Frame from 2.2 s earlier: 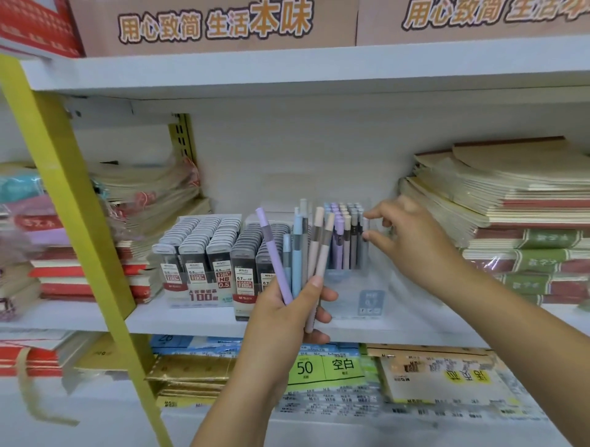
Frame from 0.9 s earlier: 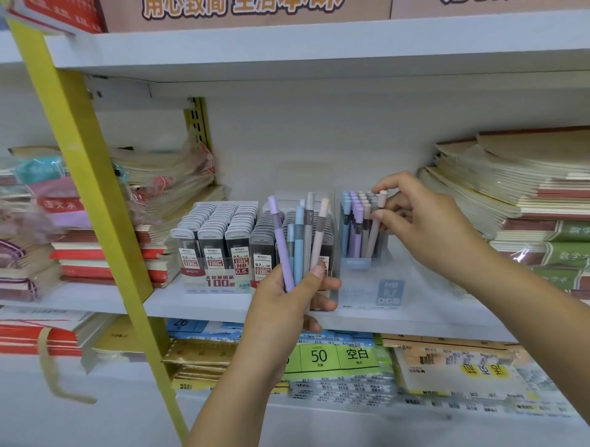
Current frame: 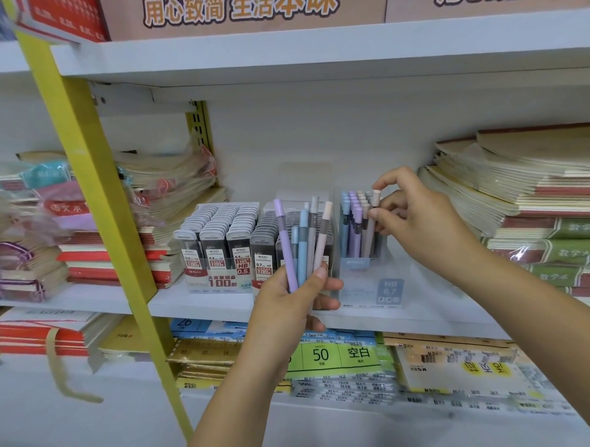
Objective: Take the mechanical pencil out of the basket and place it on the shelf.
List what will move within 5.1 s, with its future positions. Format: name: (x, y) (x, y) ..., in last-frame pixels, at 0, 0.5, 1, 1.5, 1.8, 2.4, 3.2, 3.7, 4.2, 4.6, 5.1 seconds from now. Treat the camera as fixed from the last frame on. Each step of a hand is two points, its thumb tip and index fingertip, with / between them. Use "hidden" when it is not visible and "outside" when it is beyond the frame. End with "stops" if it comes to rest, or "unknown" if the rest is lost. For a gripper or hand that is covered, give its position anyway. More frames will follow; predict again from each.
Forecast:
pale pink mechanical pencil: (322, 241) (323, 243) (331, 241) (393, 208) (378, 230) (370, 238) stops
grey mechanical pencil: (312, 238) (314, 241) (322, 237) (320, 241) (321, 244) (323, 246) (385, 223) (380, 226) hidden hidden hidden
light blue mechanical pencil: (302, 249) (304, 252) (312, 248) (305, 250) (307, 252) (309, 254) (320, 250) (321, 248) (343, 242) (384, 194) (348, 231)
light grey mechanical pencil: hidden hidden hidden hidden hidden hidden (310, 241) (312, 239) (335, 232) (310, 230) (301, 235)
light blue mechanical pencil: (295, 258) (297, 260) (303, 255) (298, 258) (299, 261) (302, 262) (300, 258) (302, 259) (319, 256) (299, 250) (290, 255)
lilac mechanical pencil: (286, 246) (287, 248) (294, 243) (290, 247) (291, 249) (293, 250) (289, 246) (286, 247) (302, 242) (281, 239) (276, 243)
left hand: (321, 267)/(324, 266) (323, 269)/(326, 265) (330, 268)/(332, 263) (324, 269)/(324, 285) (324, 271)/(326, 284) (327, 272)/(327, 280) (319, 261)/(324, 282) (317, 261)/(329, 276) (333, 259)/(353, 270) (311, 253)/(326, 247) (299, 257)/(318, 255)
right hand: (369, 210)/(374, 191) (369, 212)/(373, 197) (368, 206)/(362, 186) (396, 184)/(399, 163) (372, 219)/(368, 200) (359, 231)/(371, 218) (385, 202)/(388, 183) (376, 216)/(377, 195) (356, 218)/(354, 192) (399, 162)/(408, 142) (347, 220)/(348, 209)

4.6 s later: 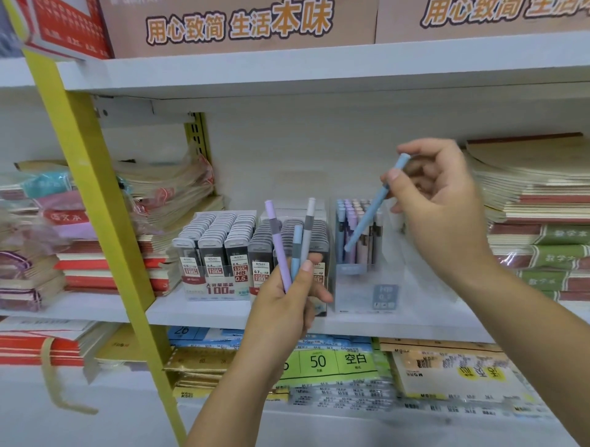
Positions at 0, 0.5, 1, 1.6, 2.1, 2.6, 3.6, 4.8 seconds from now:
light blue mechanical pencil: (376, 203) (343, 238) (340, 236) (341, 238) (342, 239) (342, 239) hidden hidden
light grey mechanical pencil: (306, 237) (297, 242) (297, 242) (335, 239) (391, 231) (385, 240) hidden hidden
light blue mechanical pencil: (296, 257) (286, 261) (285, 262) (314, 262) (312, 265) (312, 268) (362, 215) hidden
lilac mechanical pencil: (278, 246) (273, 250) (271, 251) (299, 250) (296, 253) (297, 256) (299, 263) (350, 248)
left hand: (307, 260)/(322, 254) (296, 264)/(314, 262) (296, 265)/(313, 262) (324, 268)/(344, 271) (322, 270)/(337, 269) (321, 274)/(338, 273) (314, 281)/(334, 287) (355, 284)/(350, 277)
right hand: (390, 172)/(398, 153) (342, 228)/(343, 216) (338, 224)/(344, 208) (342, 219)/(341, 194) (389, 216)/(390, 197) (381, 228)/(382, 208) (371, 191)/(370, 178) (365, 207)/(365, 188)

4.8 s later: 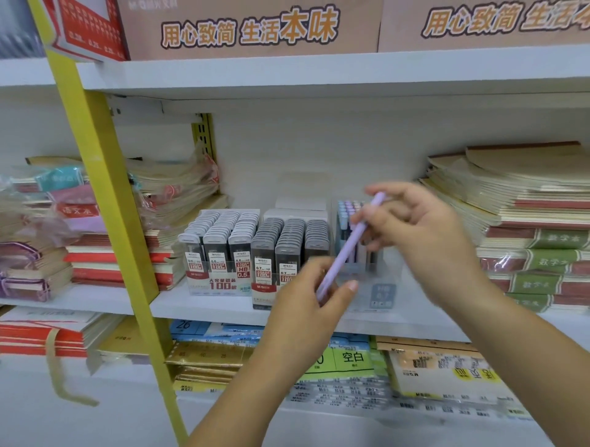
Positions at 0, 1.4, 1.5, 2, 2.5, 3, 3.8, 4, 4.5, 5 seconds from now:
left hand: (353, 281)/(349, 274) (298, 321)/(292, 292) (279, 387)/(278, 363) outside outside outside outside outside outside outside
right hand: (365, 206)/(365, 188) (380, 270)/(377, 253) (362, 336)/(359, 321) outside outside outside outside outside outside outside

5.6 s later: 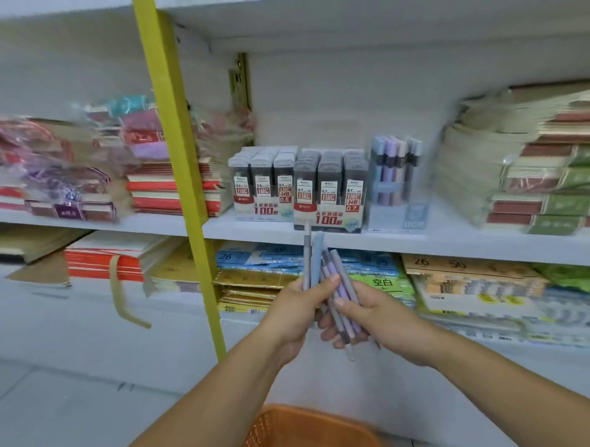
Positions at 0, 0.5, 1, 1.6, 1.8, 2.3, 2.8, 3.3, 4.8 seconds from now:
grey mechanical pencil: (348, 284) (346, 272) (396, 240) (421, 153) (414, 158) hidden hidden hidden hidden
lilac mechanical pencil: (339, 288) (310, 264) (326, 255) (359, 198) (360, 196) (378, 188) (419, 130) (399, 159) (395, 163)
pale pink mechanical pencil: hidden (302, 256) (318, 245) (342, 215) (350, 205) (371, 179) (353, 183) (350, 184) (413, 156)
grey mechanical pencil: (337, 313) (299, 302) (322, 294) (355, 229) (355, 226) (365, 219) (351, 226) (345, 228) (351, 237)
light blue mechanical pencil: (316, 265) (294, 243) (310, 233) (347, 180) (347, 179) (358, 174) (339, 175) (334, 179) (350, 183)
grey mechanical pencil: (307, 261) (285, 237) (303, 227) (340, 175) (340, 173) (348, 169) (329, 170) (325, 174) (343, 181)
left hand: (338, 276)/(340, 287) (324, 249)/(319, 264) (341, 240)/(338, 261) (362, 184)/(370, 195) (363, 184)/(371, 188) (383, 176)/(385, 182) (363, 174)/(365, 186) (356, 180)/(362, 188) (366, 195)/(373, 196)
right hand: (333, 296)/(319, 291) (351, 283)/(355, 282) (416, 235)/(419, 225) (424, 144)/(426, 126) (413, 147)/(420, 122) (396, 151)/(392, 137) (426, 112)/(432, 88) (392, 151)/(400, 127) (414, 137)/(416, 121)

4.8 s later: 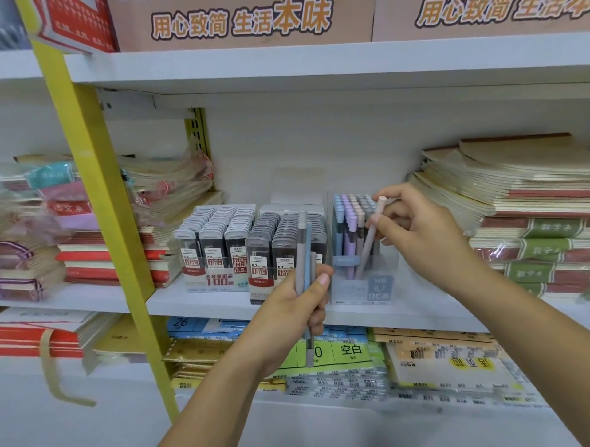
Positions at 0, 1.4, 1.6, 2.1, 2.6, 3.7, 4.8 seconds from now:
grey mechanical pencil: (309, 327) (361, 265) (347, 263) (409, 216) (379, 234) hidden hidden
light grey mechanical pencil: hidden hidden hidden hidden (321, 242) (355, 284) (385, 236)
light blue mechanical pencil: (308, 260) (298, 256) (293, 249) (309, 242) (311, 247) (296, 252) (312, 249)
grey mechanical pencil: (301, 254) (287, 251) (286, 239) (299, 236) (303, 243) (280, 243) (299, 247)
left hand: (324, 276)/(333, 273) (317, 278)/(325, 279) (308, 266)/(315, 271) (320, 253)/(326, 251) (320, 264)/(337, 257) (316, 266)/(322, 266) (316, 259)/(334, 254)
right hand: (371, 216)/(372, 200) (391, 250)/(379, 251) (369, 269)/(362, 262) (406, 210)/(418, 150) (374, 231)/(380, 197) (372, 281)/(371, 274) (383, 228)/(387, 199)

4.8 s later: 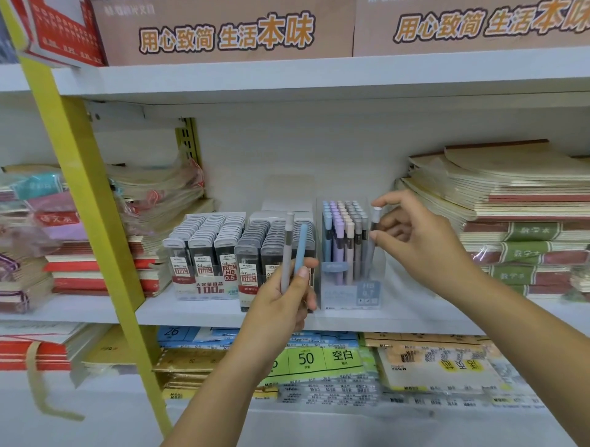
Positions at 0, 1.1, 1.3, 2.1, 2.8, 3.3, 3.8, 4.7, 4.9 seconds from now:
light blue mechanical pencil: (300, 255) (359, 264) (334, 282) (324, 235) (322, 241) (325, 244) (329, 248) (329, 248) hidden
grey mechanical pencil: (287, 253) (283, 263) (273, 251) (282, 259) (279, 261) (290, 254) (391, 223) (358, 250) hidden
left hand: (304, 265)/(322, 260) (311, 281)/(325, 282) (302, 271)/(309, 277) (272, 270)/(283, 280) (270, 272)/(280, 275) (282, 268)/(292, 267) (326, 276)/(312, 239) (322, 288)/(318, 251) (306, 274)/(286, 225)
right hand: (369, 234)/(372, 206) (375, 258)/(376, 248) (353, 287)/(345, 274) (323, 220)/(319, 195) (317, 231)/(315, 207) (324, 222)/(320, 201) (396, 202)/(411, 180) (350, 245)/(362, 223) (330, 245)/(338, 191)

